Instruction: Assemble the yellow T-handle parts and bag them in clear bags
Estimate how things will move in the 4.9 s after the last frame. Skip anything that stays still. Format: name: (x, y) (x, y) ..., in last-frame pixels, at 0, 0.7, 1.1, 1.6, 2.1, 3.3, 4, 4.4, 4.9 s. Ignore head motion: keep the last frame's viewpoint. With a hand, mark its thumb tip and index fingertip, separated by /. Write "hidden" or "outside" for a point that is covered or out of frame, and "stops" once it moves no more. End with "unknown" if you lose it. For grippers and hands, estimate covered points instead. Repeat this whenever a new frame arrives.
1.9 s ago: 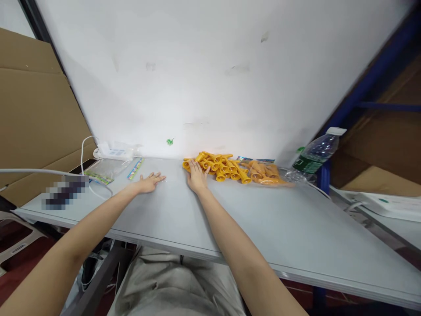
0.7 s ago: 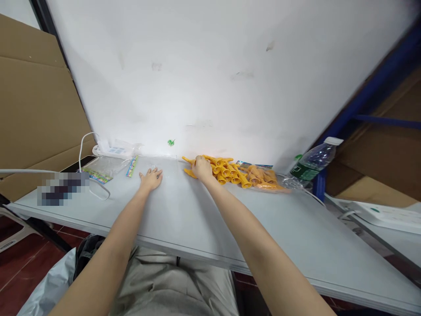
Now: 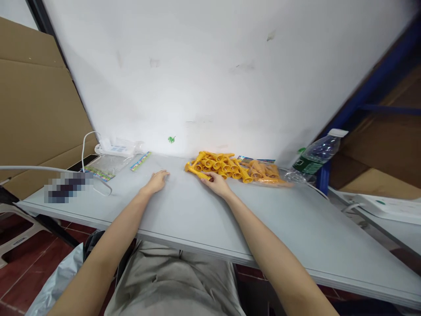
clear plastic bag with colorful header: (155, 167) (156, 168) (158, 169) (162, 172) (165, 175) (168, 174) stops
yellow T-handle part: (197, 173) (199, 173) (189, 174) (187, 173) (174, 177) (162, 174) (160, 175) (160, 176) (154, 175)
right hand: (201, 179)/(202, 176) (204, 179)/(202, 173) (196, 178)/(192, 173) (191, 177)/(186, 171) (182, 184)/(183, 182) (165, 175)/(168, 176) (162, 176)/(166, 177) (166, 180)/(164, 173) (189, 168)/(187, 168)

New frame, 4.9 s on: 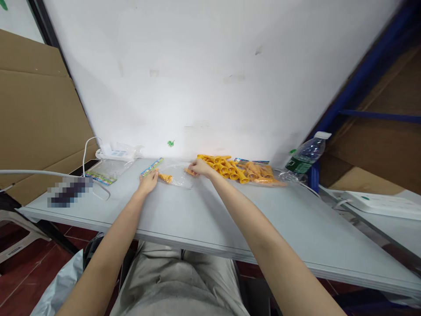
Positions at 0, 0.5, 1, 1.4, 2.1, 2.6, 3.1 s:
yellow T-handle part: hidden hidden hidden (197, 163) (190, 157) (185, 176) (180, 179)
left hand: (157, 172)/(160, 170) (155, 173)/(158, 170) (156, 173)/(159, 170) (151, 173)/(152, 170) (150, 173)/(150, 174) (153, 175)/(154, 173) (155, 176)/(157, 176)
right hand: (189, 170)/(187, 171) (201, 168)/(199, 166) (199, 168)/(194, 162) (192, 168)/(192, 166) (192, 157)/(190, 158) (189, 183)/(192, 182) (186, 178)/(187, 178)

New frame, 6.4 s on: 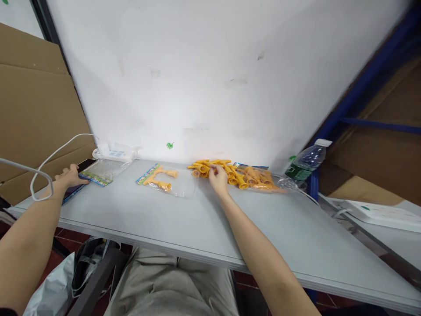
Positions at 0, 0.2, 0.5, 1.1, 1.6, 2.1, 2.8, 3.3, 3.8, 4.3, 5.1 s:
yellow T-handle part: hidden hidden hidden hidden (210, 159) (201, 170) (193, 185) (189, 187) (187, 177) (181, 176) (173, 180)
right hand: (212, 169)/(208, 166) (211, 167)/(208, 164) (203, 170)/(201, 165) (199, 172)/(198, 166) (209, 157)/(212, 152) (197, 174)/(196, 166) (189, 189)/(189, 180) (191, 190)/(191, 189) (193, 180)/(193, 183) (189, 179)/(190, 181) (183, 181)/(179, 176)

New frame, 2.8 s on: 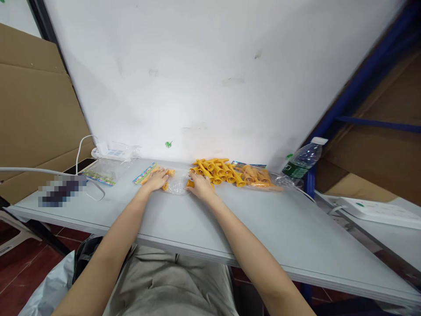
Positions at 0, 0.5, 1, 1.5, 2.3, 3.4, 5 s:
yellow T-handle part: (191, 183) (187, 185) (185, 176) (180, 175) (171, 178) (172, 173) (172, 173)
left hand: (167, 175)/(168, 170) (167, 176)/(168, 171) (170, 178)/(169, 174) (157, 171)/(159, 168) (158, 171)/(161, 168) (162, 176)/(165, 173) (164, 172)/(165, 169)
right hand: (188, 187)/(188, 178) (189, 188)/(189, 187) (192, 178)/(191, 181) (187, 177)/(188, 179) (182, 179)/(178, 175) (191, 176)/(184, 173) (194, 168)/(197, 169)

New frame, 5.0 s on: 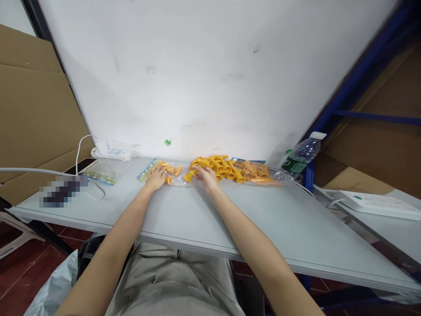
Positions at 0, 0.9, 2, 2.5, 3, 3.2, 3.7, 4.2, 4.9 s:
yellow T-handle part: (191, 174) hidden (183, 176) (177, 177) (172, 175) (172, 175) (172, 175) (172, 175) hidden
yellow T-handle part: hidden hidden hidden hidden hidden (207, 159) (209, 156) (201, 166) (191, 177)
left hand: (165, 171)/(165, 167) (159, 165)/(162, 166) (159, 166)/(164, 166) (157, 164)/(163, 164) (157, 166)/(159, 164) (156, 166)/(158, 164) (157, 167)/(158, 164) stops

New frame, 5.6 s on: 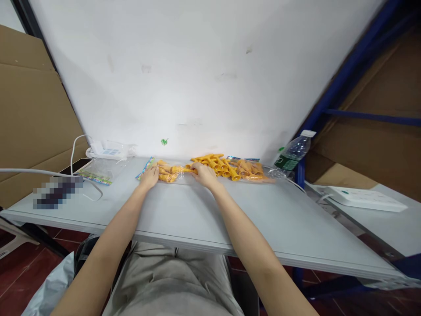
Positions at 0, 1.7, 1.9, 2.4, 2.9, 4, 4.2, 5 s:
clear plastic bag with colorful header: (165, 172) (165, 173) (165, 173) (165, 174) (159, 173) (160, 179) (163, 182) (175, 191)
yellow T-handle part: (184, 170) (175, 173) (172, 172) hidden hidden hidden hidden hidden
right hand: (191, 173)/(189, 171) (178, 176)/(182, 175) (174, 174)/(181, 171) (180, 172)/(183, 175) (173, 177)/(174, 178) unknown

